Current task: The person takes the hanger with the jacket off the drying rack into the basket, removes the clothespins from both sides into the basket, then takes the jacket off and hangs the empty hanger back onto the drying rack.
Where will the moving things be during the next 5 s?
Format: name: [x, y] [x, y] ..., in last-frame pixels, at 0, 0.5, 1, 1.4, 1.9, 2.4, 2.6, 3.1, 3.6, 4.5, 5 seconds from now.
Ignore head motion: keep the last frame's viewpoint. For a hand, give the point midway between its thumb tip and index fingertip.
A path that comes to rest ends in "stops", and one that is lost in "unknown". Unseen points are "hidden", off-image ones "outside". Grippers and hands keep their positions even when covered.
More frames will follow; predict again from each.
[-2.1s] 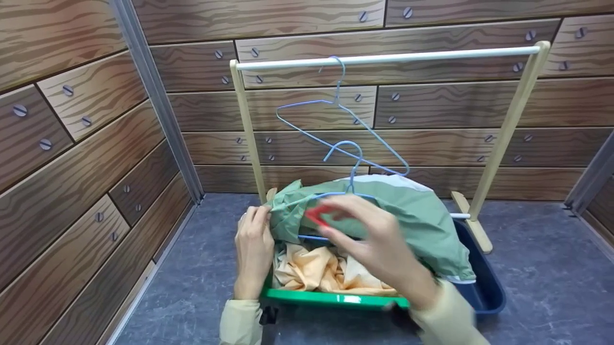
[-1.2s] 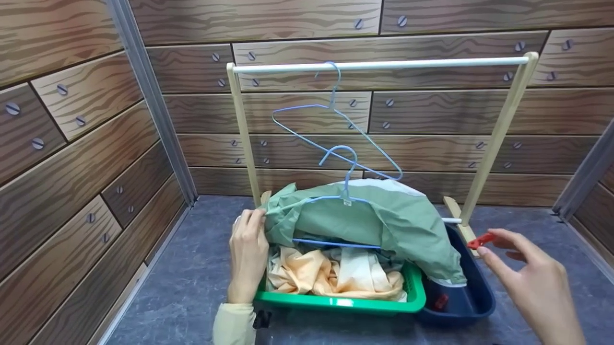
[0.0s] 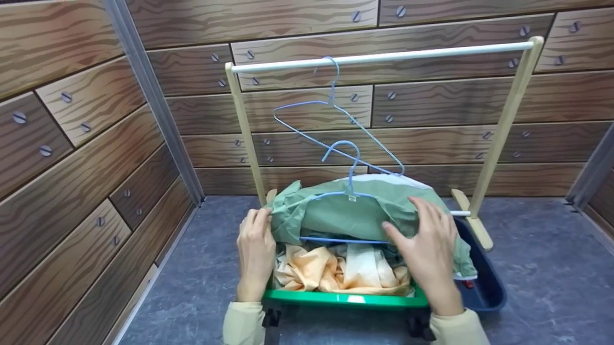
green jacket with white lining: [365, 213] [362, 209] [362, 209] [364, 213] [363, 214] [361, 212] [361, 213] [355, 210] [355, 211] [355, 215] [352, 216]
right hand: [404, 215] [437, 217] [449, 214] [453, 220] [453, 221] [445, 224] [441, 229] [437, 220] [391, 240] [438, 220] [432, 231]

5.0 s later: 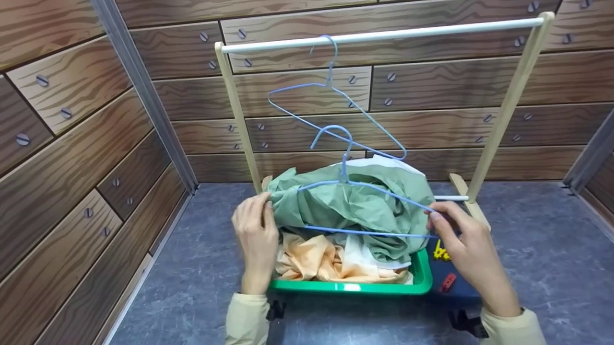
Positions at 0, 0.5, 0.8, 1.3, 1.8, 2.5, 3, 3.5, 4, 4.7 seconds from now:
blue wire hanger: [342, 200] [339, 201] [347, 201] [359, 208] [367, 207] [381, 195] [381, 191] [383, 187] [372, 196] [371, 196]
left hand: [282, 201] [294, 210] [291, 210] [290, 221] [273, 209] [277, 221] [315, 244] [312, 246] [283, 216] [251, 152]
right hand: [434, 218] [432, 219] [440, 217] [454, 215] [459, 215] [468, 213] [466, 210] [469, 209] [464, 214] [466, 215]

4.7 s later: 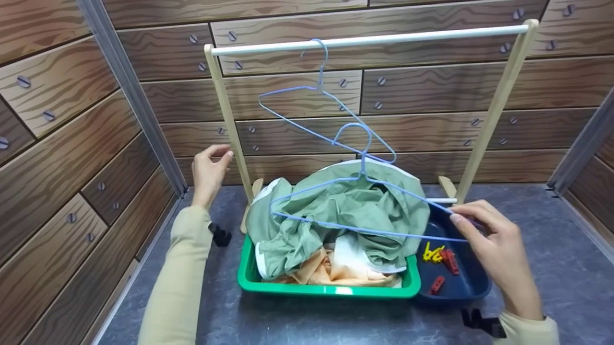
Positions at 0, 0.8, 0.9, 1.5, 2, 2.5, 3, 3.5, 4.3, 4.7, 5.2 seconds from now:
blue wire hanger: [362, 198] [358, 197] [357, 198] [365, 195] [423, 162] [484, 101] [445, 95] [427, 106] [416, 106] stops
left hand: [242, 155] [242, 139] [241, 140] [242, 140] [243, 140] [243, 140] [243, 142] [243, 141] [244, 144] [245, 148] [279, 175]
right hand: [455, 217] [453, 217] [451, 217] [461, 217] [529, 194] [583, 141] [534, 115] [509, 127] [488, 139] [493, 139] [433, 187]

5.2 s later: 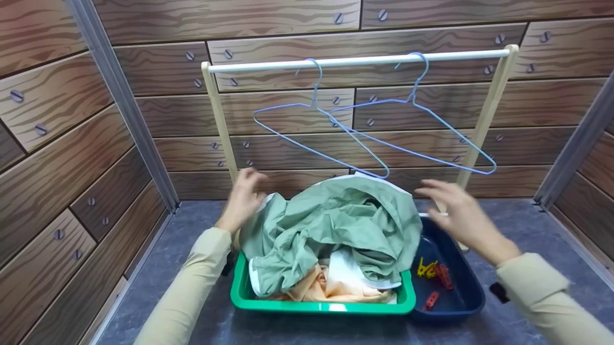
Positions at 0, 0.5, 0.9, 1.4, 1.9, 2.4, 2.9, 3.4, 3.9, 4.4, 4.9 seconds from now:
green jacket with white lining: [333, 230] [335, 229] [333, 226] [332, 223] [323, 225] [317, 236] [323, 252] [323, 251] [324, 252] [330, 250] [327, 236]
left hand: [273, 190] [313, 212] [316, 214] [309, 205] [297, 191] [297, 204] [295, 239] [276, 238] [257, 279] [295, 300] [291, 248]
right hand: [425, 202] [383, 208] [377, 214] [389, 211] [377, 209] [362, 215] [378, 249] [382, 236] [392, 292] [369, 306] [373, 252]

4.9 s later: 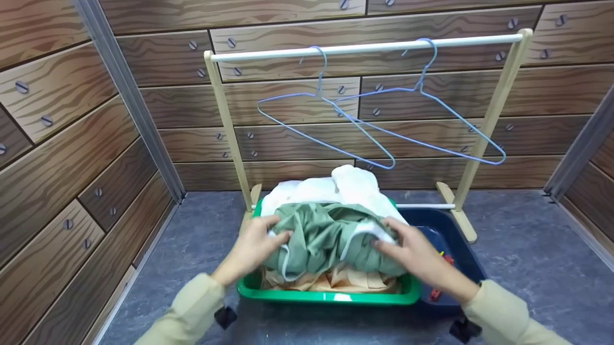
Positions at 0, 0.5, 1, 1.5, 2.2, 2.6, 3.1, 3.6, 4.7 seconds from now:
green jacket with white lining: [331, 227] [331, 221] [330, 219] [329, 220] [328, 220] [329, 220] [328, 229] [326, 239] [331, 241]
left hand: [295, 239] [304, 215] [308, 212] [312, 219] [311, 216] [309, 212] [302, 221] [295, 241] [314, 199]
right hand: [377, 243] [374, 213] [371, 206] [365, 213] [363, 216] [367, 216] [372, 224] [374, 241] [364, 195]

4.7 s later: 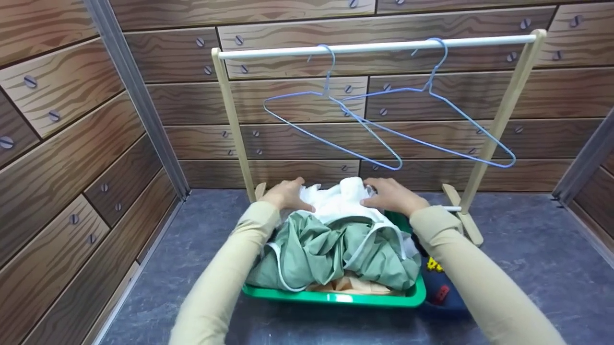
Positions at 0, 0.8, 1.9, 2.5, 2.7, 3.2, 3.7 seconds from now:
left hand: [319, 199] [314, 192] [306, 217] [301, 234] [297, 226] [301, 239] [311, 257]
right hand: [369, 195] [377, 192] [379, 216] [377, 230] [379, 225] [393, 252] [389, 256]

